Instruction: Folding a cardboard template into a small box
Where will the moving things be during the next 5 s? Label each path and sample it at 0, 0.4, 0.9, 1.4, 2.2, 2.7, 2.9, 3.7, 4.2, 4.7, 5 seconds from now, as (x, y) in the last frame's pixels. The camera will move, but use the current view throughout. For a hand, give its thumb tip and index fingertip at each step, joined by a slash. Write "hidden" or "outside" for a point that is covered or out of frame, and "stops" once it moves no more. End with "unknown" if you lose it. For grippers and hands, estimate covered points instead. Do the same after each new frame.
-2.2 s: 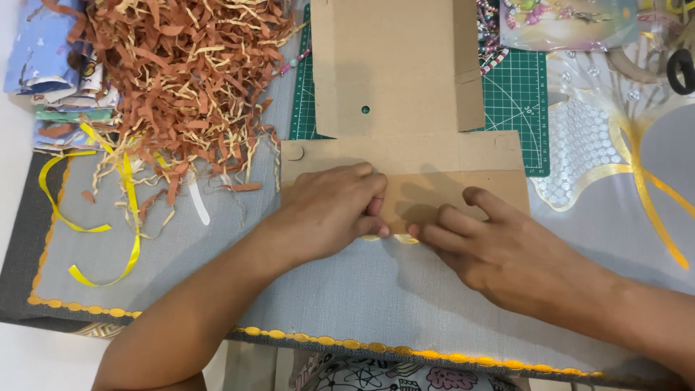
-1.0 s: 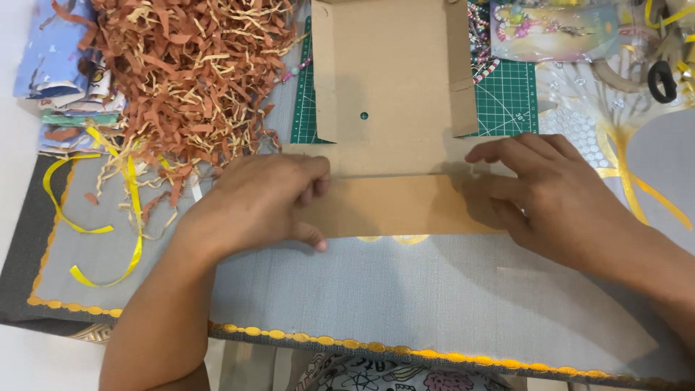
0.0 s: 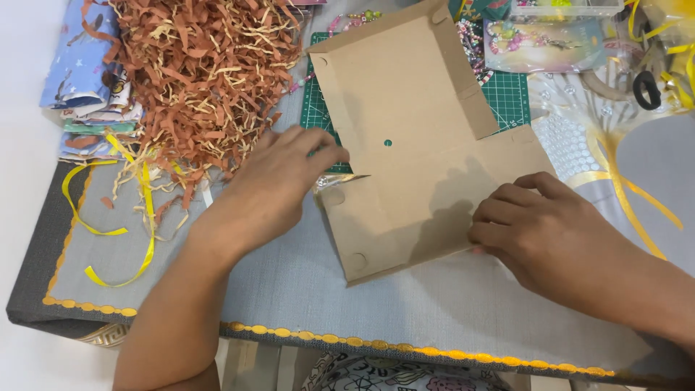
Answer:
brown cardboard box template: (421, 150) (435, 168) (443, 178) (428, 160) (444, 147) (417, 146) (418, 140) (411, 131) (409, 129) (413, 134) (416, 130)
left hand: (278, 188)/(345, 161) (349, 195)/(374, 176) (340, 192)/(366, 175) (333, 129)/(347, 117) (371, 202)/(382, 189) (378, 199)/(365, 189) (376, 210)/(360, 206) (399, 196)/(383, 187) (404, 227)/(398, 180) (341, 182)/(344, 174) (379, 180)/(386, 174)
right hand: (477, 235)/(488, 242) (494, 285)/(469, 252) (507, 339)/(484, 271) (440, 305)/(434, 260) (489, 254)/(477, 259) (474, 241)/(473, 235) (504, 207)/(493, 206) (477, 202)/(481, 187) (458, 217)/(467, 221) (472, 226)/(479, 241) (478, 213)/(480, 225)

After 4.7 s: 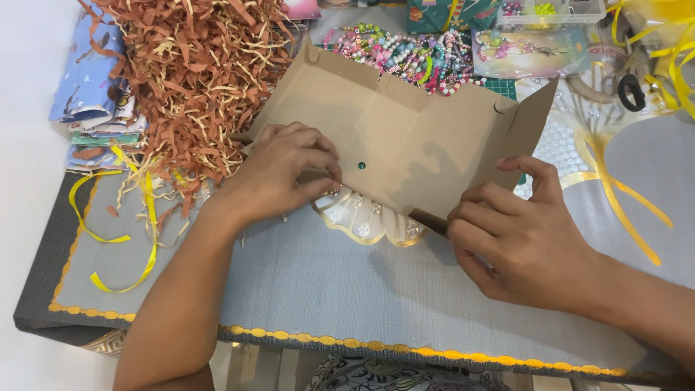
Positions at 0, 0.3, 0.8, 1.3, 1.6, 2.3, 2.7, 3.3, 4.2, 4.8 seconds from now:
brown cardboard box template: (402, 139) (404, 136) (393, 142) (348, 141) (363, 144) (336, 146) stops
left hand: (335, 188)/(338, 180) (370, 184)/(377, 178) (394, 202)/(400, 203) (398, 261)/(405, 248) (376, 206)/(389, 204) (429, 188)/(434, 189) (426, 190)/(438, 187) (424, 188)/(438, 184) (423, 186)/(438, 183) (429, 196)/(441, 189)
right hand: (460, 226)/(467, 240) (466, 214)/(468, 225) (477, 211)/(457, 227) (475, 253)/(486, 256) (468, 197)/(451, 206) (449, 203)/(457, 213) (452, 196)/(455, 210) (452, 195)/(458, 206) (459, 195)/(448, 199) (459, 203)/(452, 205)

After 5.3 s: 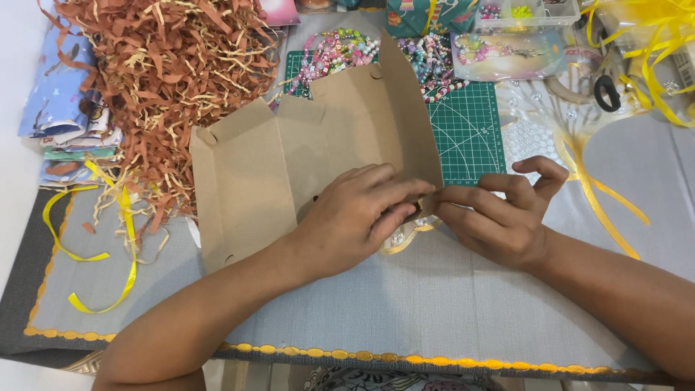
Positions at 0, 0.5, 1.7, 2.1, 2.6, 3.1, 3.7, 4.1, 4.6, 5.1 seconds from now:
brown cardboard box template: (315, 154) (319, 158) (338, 144) (356, 135) (370, 135) (372, 137) (381, 140) (378, 142) (387, 146) (388, 145)
left hand: (410, 206)/(425, 191) (420, 211)/(425, 200) (311, 212)/(318, 219) (361, 195)/(368, 196) (384, 198)/(385, 202) (393, 202)/(392, 203) (404, 213)/(410, 207) (402, 212)/(402, 210) (411, 215)/(406, 209) (405, 205)/(411, 215)
right hand: (435, 200)/(444, 210) (437, 201)/(451, 206) (448, 173)/(440, 163) (408, 201)/(432, 192) (419, 203)/(426, 209) (425, 206)/(434, 221) (428, 214)/(438, 229) (424, 218)/(423, 216) (430, 224)/(433, 222) (422, 205)/(431, 201)

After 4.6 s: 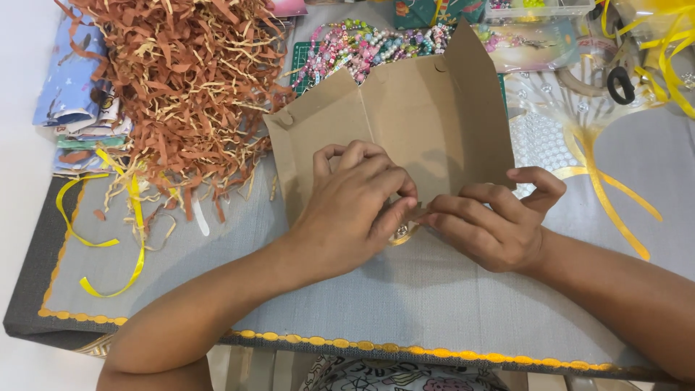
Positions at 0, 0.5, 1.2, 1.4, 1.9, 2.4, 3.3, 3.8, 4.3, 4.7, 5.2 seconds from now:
brown cardboard box template: (389, 136) (390, 135) (382, 150) (391, 171) (431, 152) (473, 239) (586, 191) (551, 188) (517, 180) (472, 126) (452, 144)
left hand: (412, 205)/(407, 199) (406, 194)/(412, 204) (379, 219)/(387, 219) (363, 238)/(374, 242) (367, 154)/(353, 165) (310, 139)/(331, 133) (324, 144)/(326, 86) (339, 156)/(343, 153) (163, 121)/(172, 111) (171, 122)/(178, 82) (457, 265)/(440, 228)
right hand: (431, 214)/(434, 213) (423, 195)/(432, 191) (465, 207)/(459, 176) (584, 73)/(548, 84) (478, 128)/(472, 116) (482, 206)/(492, 200) (598, 155)/(556, 138) (578, 160)/(551, 147) (543, 153)/(528, 147) (510, 94)/(532, 123) (478, 137)/(546, 159)

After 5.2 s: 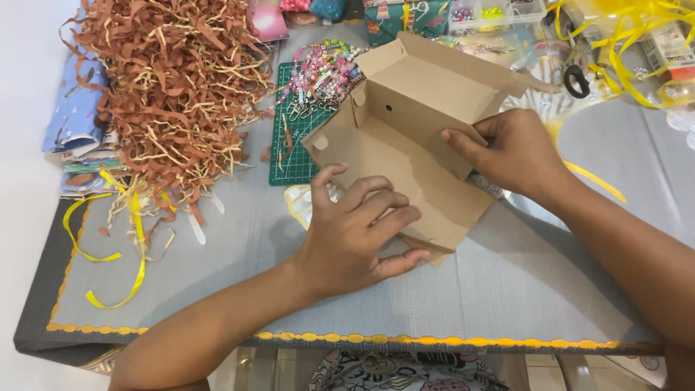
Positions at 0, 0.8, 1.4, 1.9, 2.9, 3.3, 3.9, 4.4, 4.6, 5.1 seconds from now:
brown cardboard box template: (418, 141) (382, 132) (381, 130) (383, 128) (387, 118) (384, 115) (386, 129) stops
left hand: (428, 250)/(410, 217) (346, 180)/(332, 184) (345, 180)/(340, 184) (352, 181)/(345, 181) (418, 150)/(419, 138) (412, 153)/(418, 136) (387, 185)/(398, 181) (388, 183)/(402, 182) (390, 186)/(403, 185) (390, 187)/(394, 185)
right hand: (446, 135)/(507, 150) (414, 230)/(413, 212) (418, 198)/(404, 177) (407, 229)/(399, 184) (386, 242)/(404, 194) (398, 205)/(396, 198) (408, 199)/(418, 204) (415, 202)/(413, 201) stops

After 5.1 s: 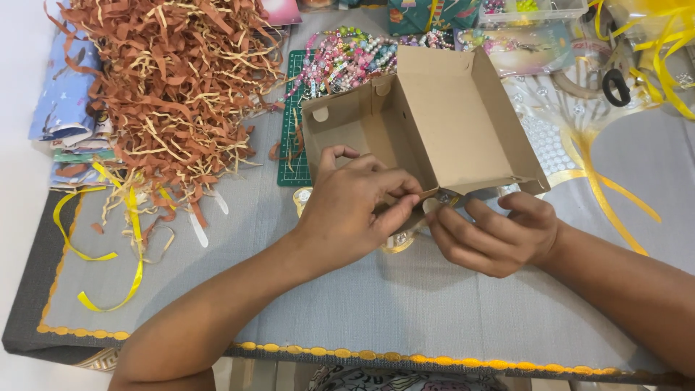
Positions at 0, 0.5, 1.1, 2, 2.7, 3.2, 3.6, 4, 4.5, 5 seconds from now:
brown cardboard box template: (413, 136) (410, 135) (411, 132) (414, 136) (435, 128) (430, 125) (422, 121) (423, 125) (423, 125) (429, 127)
left hand: (415, 201)/(419, 198) (416, 204)/(421, 201) (414, 203)/(417, 204) (412, 200)/(422, 202) (389, 218)/(383, 177) (393, 220)/(397, 207) (396, 215)/(402, 206) (402, 220)/(402, 210) (400, 218)/(403, 213) (405, 223)/(406, 221)
right hand: (441, 222)/(438, 222) (435, 223)/(439, 228) (438, 233)/(439, 233) (447, 196)/(427, 194) (471, 154)/(472, 159) (427, 214)/(428, 204) (435, 207)/(423, 208) (437, 221)/(438, 224) (438, 215)/(414, 210) (433, 222)/(422, 220)

